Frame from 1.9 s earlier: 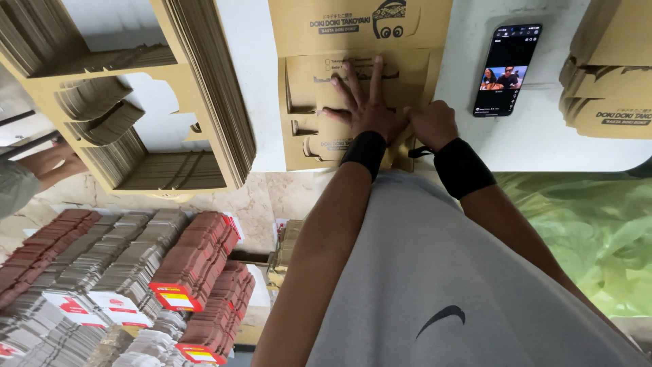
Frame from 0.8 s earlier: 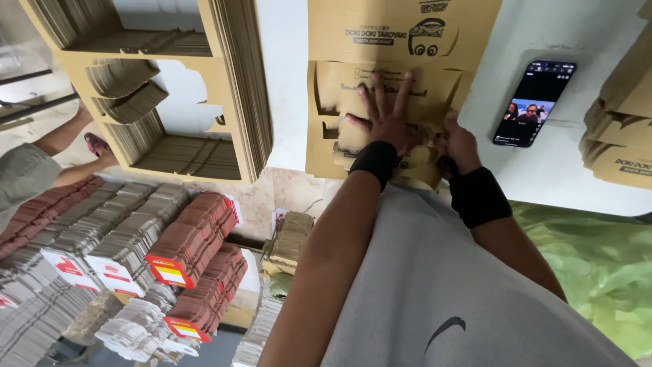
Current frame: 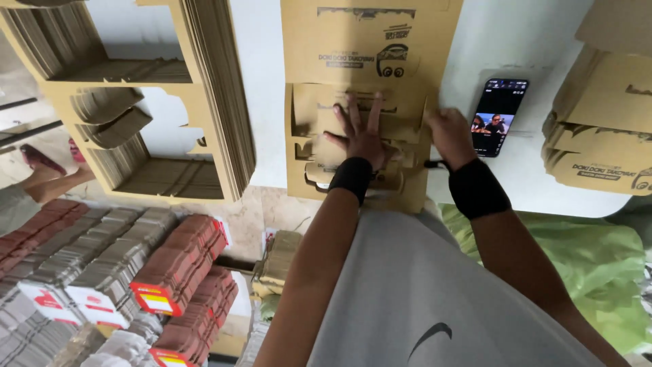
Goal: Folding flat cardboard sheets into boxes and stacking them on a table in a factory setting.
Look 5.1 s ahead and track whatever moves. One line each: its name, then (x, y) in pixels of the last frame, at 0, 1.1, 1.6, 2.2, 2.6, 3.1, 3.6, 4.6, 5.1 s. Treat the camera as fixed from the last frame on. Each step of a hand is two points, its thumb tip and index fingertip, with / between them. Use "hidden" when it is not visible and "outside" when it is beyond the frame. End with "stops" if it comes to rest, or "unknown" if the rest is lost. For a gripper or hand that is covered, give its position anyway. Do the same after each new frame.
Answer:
die-cut printed cardboard sheets: (362, 82) (363, 77) (369, 76) (365, 78) (366, 78) (363, 78) (365, 81) (370, 96) (365, 95)
bunch of printed takoyaki box blanks: (357, 138) (350, 133) (356, 136) (338, 132) (351, 135) (350, 139) (350, 144) (371, 166) (403, 157)
left hand: (379, 149)/(379, 94) (411, 87)/(367, 46) (386, 95)/(319, 62) (367, 92)/(312, 63) (378, 88)/(309, 62) (368, 119)/(327, 79) (355, 188)/(357, 183) (358, 205)/(360, 188) (361, 159)/(373, 138)
right hand: (423, 112)/(431, 123) (412, 79)/(417, 91) (422, 74)/(425, 86) (389, 92)/(393, 74) (422, 83)/(427, 91) (397, 172)/(406, 167) (431, 182)/(415, 176) (357, 168)/(357, 170) (370, 189)/(380, 179)

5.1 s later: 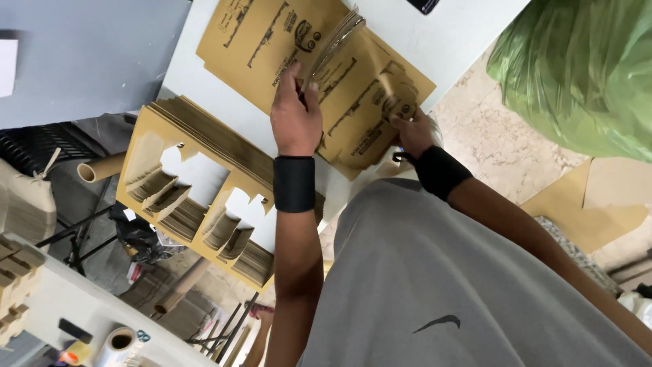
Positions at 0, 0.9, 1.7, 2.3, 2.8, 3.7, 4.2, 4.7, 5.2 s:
die-cut printed cardboard sheets: (311, 71) (304, 58) (310, 58) (226, 31) outside outside outside (310, 68) (325, 89)
bunch of printed takoyaki box blanks: (331, 53) outside outside stops
left hand: (310, 87)/(298, 66) (383, 135)/(380, 119) (385, 124)/(374, 124) outside/(221, 2) unknown
right hand: (392, 117)/(395, 104) outside outside (486, 45)/(485, 50) (440, 88)/(453, 31) (408, 38)/outside (411, 24)/outside (405, 59)/(399, 49) (400, 81)/(404, 80)

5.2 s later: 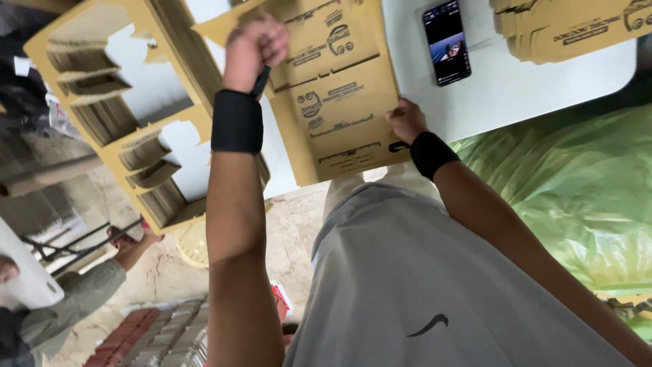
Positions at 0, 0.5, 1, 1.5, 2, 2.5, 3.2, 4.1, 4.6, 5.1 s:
die-cut printed cardboard sheets: (331, 82) (332, 77) (332, 76) (333, 79) (345, 109) (349, 108) (336, 82) (327, 82) (326, 74) (330, 77)
left hand: (276, 25)/(263, 38) (316, 194)/(281, 164) (309, 184)/(293, 164) (304, 188)/(294, 175) (378, 291)/(380, 293) (364, 276)/(357, 282) (299, 142)/(294, 142) (298, 153)/(290, 153) (302, 162)/(295, 164) (303, 166)/(295, 165)
right hand: (389, 114)/(392, 115) (391, 108)/(394, 101) (386, 110)/(403, 96) (389, 111)/(396, 99) (391, 119)/(390, 107) (394, 115)/(394, 103) (387, 112)/(398, 97) (299, 168)/(317, 175) (307, 165)/(312, 167) (321, 164)/(326, 169)

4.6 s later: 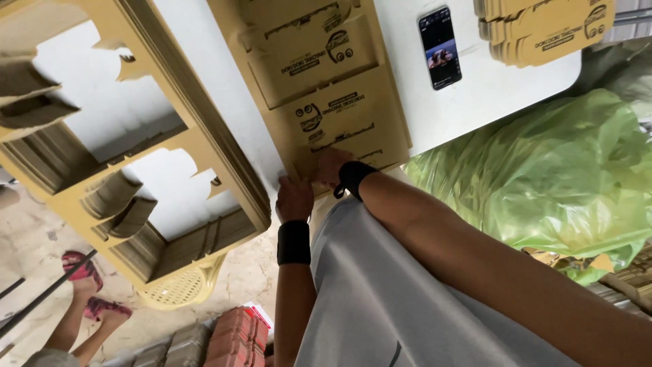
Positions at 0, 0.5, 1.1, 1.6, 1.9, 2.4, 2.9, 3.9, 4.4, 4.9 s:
die-cut printed cardboard sheets: (326, 87) (324, 88) (327, 91) (330, 94) (328, 90) (328, 93) (332, 87) (332, 99) stops
left hand: (304, 180)/(295, 183) (305, 184)/(294, 184) (310, 191)/(315, 190) (311, 195)/(318, 186) (311, 198)/(322, 192) (318, 194)/(331, 194) (313, 178)/(292, 184) (400, 169)/(400, 119) (396, 162)/(394, 111) (385, 164)/(392, 109)
right hand: (316, 184)/(325, 185) (323, 179)/(332, 184) (314, 183)/(325, 187) (329, 182)/(346, 184) (347, 176)/(363, 169) (343, 178)/(363, 174) (342, 176)/(363, 171) (408, 156)/(400, 179) (408, 158)/(402, 178) (406, 159)/(395, 177)

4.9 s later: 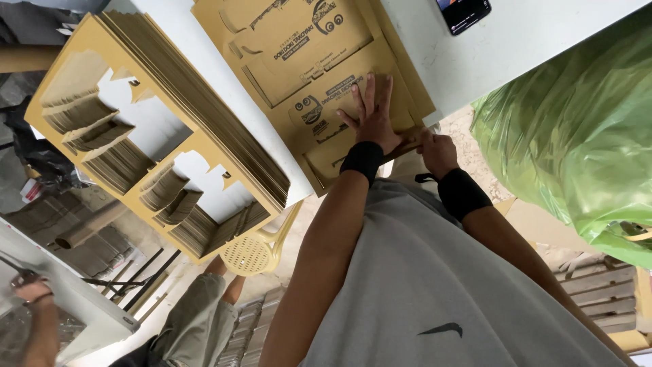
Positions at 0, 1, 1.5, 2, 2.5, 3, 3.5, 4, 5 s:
left hand: (393, 139)/(388, 77) (314, 107)/(304, 99) (285, 124)/(274, 128) (289, 122)/(282, 120) (287, 124)/(292, 131) (293, 141)/(292, 141) (297, 148)/(293, 150) (308, 151)/(299, 147) (313, 147)/(305, 152)
right hand: (424, 129)/(416, 151) (426, 132)/(420, 151) (430, 128)/(420, 144) (392, 117)/(399, 123) (320, 134)/(329, 130) (324, 128)/(336, 133) (300, 146)/(319, 148) (326, 147)/(334, 150) (322, 159)/(334, 158)

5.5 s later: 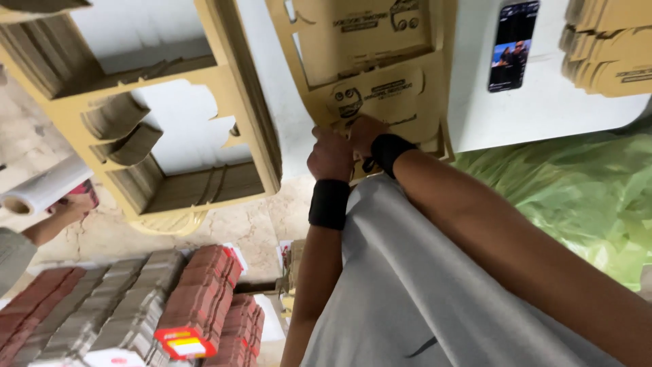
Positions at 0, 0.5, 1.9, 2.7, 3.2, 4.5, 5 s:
left hand: (333, 133)/(325, 141) (332, 131)/(314, 119) (330, 130)/(307, 122) (342, 108)/(336, 97) (348, 101)/(348, 95) (329, 109)/(297, 109) (329, 112)/(295, 108)
right hand: (348, 150)/(360, 156) (348, 155)/(354, 159) (366, 141)/(372, 142) (432, 126)/(431, 108) (432, 126)/(433, 108) (424, 82)/(439, 74) (421, 89)/(433, 81)

